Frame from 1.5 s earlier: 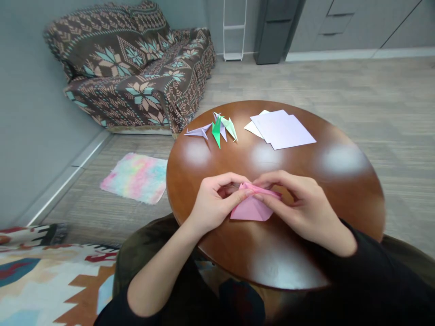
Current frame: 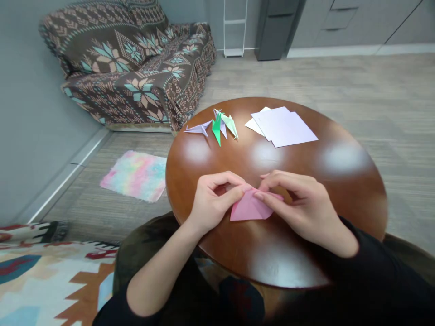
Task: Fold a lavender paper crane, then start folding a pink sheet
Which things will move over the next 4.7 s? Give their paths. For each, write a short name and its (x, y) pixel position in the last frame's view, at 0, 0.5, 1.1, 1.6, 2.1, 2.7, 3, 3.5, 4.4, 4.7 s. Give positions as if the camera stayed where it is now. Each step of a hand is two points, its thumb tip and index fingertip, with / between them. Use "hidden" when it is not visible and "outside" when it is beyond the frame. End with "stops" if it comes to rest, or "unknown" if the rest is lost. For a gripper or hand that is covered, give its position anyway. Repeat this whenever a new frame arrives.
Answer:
pink origami paper: (251, 206) (253, 205) (252, 207) (258, 207) (257, 203) (268, 195) (269, 195) (266, 197) (266, 196) (265, 193)
left hand: (252, 187)/(251, 193) (252, 190)/(250, 192) (253, 189)/(248, 193) (257, 198)/(253, 195) (252, 188)/(246, 195) (257, 192)/(255, 199) (255, 190)/(253, 196) (254, 196)/(253, 198) (259, 191)/(254, 197) (256, 189)/(251, 195)
right hand: (258, 193)/(262, 201) (258, 193)/(263, 200) (256, 195)/(261, 202) (257, 198)/(259, 205) (254, 199)/(255, 197) (260, 197)/(260, 174) (263, 194)/(268, 171) (260, 198)/(269, 174) stops

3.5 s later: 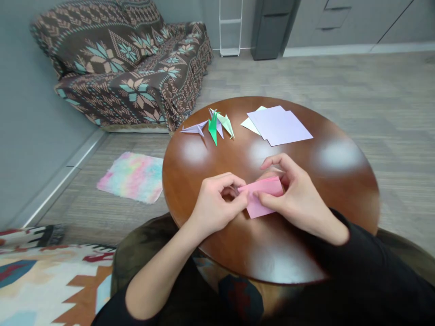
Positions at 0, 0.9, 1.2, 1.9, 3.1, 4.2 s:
pink origami paper: (261, 196) (261, 194) (260, 191) (249, 186) (243, 181) (255, 183)
left hand: (250, 195)/(248, 197) (254, 189)/(249, 195) (251, 187)/(247, 193) (250, 189)/(243, 193) (239, 180)/(233, 186) (247, 179)/(255, 182)
right hand: (256, 197)/(264, 172) (255, 196)/(265, 172) (257, 195)/(267, 173) (257, 194)/(269, 173) (263, 174)/(267, 162) (259, 180)/(254, 168)

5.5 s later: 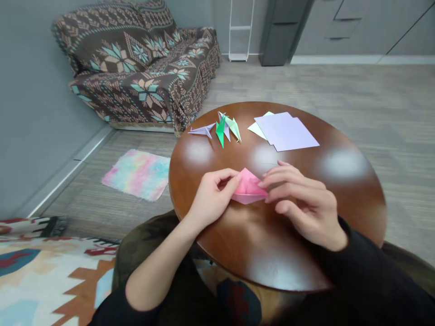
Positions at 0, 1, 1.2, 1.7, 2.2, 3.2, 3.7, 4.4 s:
pink origami paper: (248, 187) (252, 195) (255, 191) (249, 171) (244, 171) (273, 180) (288, 226) (251, 215)
left hand: (245, 178)/(248, 184) (252, 188)/(252, 185) (259, 193)/(251, 168) (240, 176)/(236, 161) (236, 173)/(233, 161) (244, 173)/(239, 176) (285, 201)/(280, 216) (270, 191)/(257, 188)
right hand: (269, 199)/(270, 208) (262, 192)/(263, 188) (271, 186)/(274, 182) (276, 179)/(287, 159) (269, 182)/(272, 166) (304, 161)/(313, 146) (276, 181)/(274, 171) (275, 209)/(271, 197)

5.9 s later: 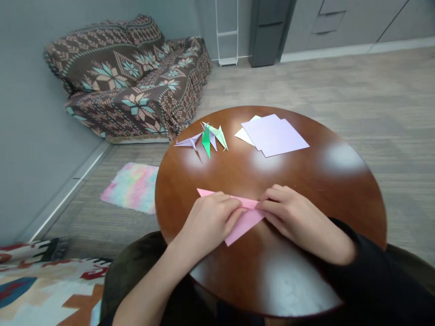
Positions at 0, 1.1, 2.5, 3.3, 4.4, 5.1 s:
pink origami paper: (241, 216) (239, 221) (260, 220) (252, 229) (242, 236) (242, 236)
left hand: (241, 209)/(240, 215) (236, 205)/(236, 209) (267, 203)/(262, 209) (265, 214)/(261, 225) (258, 220)/(252, 227) (258, 222)/(251, 228)
right hand: (261, 209)/(259, 217) (265, 209)/(271, 217) (264, 197)/(264, 202) (265, 199)/(267, 194) (256, 213)/(259, 218) (257, 209)/(262, 216)

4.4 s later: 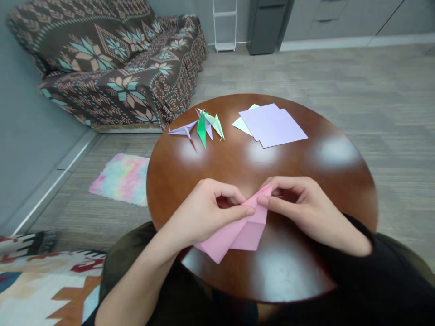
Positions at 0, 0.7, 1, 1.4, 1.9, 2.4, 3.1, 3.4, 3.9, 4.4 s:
pink origami paper: (239, 227) (239, 228) (239, 230) (240, 229) (250, 220) (249, 223) (243, 200) (249, 141) (218, 158) (207, 156)
left hand: (256, 212)/(250, 219) (256, 213)/(249, 219) (257, 214)/(248, 220) (258, 214)/(249, 218) (259, 210)/(255, 214) (258, 212)/(254, 217) (227, 177)/(232, 174) (269, 192)/(265, 179) (253, 174)/(244, 173) (248, 176)/(245, 173)
right hand: (255, 204)/(257, 209) (257, 200)/(261, 207) (259, 197)/(264, 203) (267, 184)/(265, 188) (262, 192)/(264, 195) (258, 204)/(259, 204) (260, 195)/(269, 203) (286, 161)/(290, 172) (253, 194)/(258, 204) (250, 198)/(253, 202)

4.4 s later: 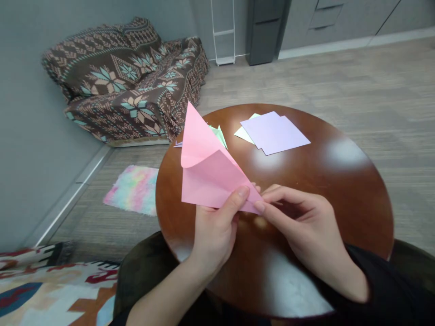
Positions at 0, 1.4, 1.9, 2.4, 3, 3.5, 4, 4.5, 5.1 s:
pink origami paper: (209, 169) (180, 168) (201, 173) (198, 176) (192, 173) (202, 174) (203, 174) (205, 175) (214, 172)
left hand: (249, 187)/(246, 183) (242, 187)/(240, 195) (254, 191)/(250, 203) (251, 192)/(252, 199) (246, 190)/(245, 198) (253, 194)/(251, 203) (256, 199)/(253, 210) (236, 186)/(223, 178) (246, 192)/(225, 172)
right hand: (251, 207)/(255, 211) (255, 205)/(258, 211) (258, 204)/(259, 213) (269, 197)/(266, 210) (266, 202)/(266, 211) (259, 205)/(263, 214) (257, 207)/(264, 217) (255, 212)/(261, 218) (255, 211)/(265, 219)

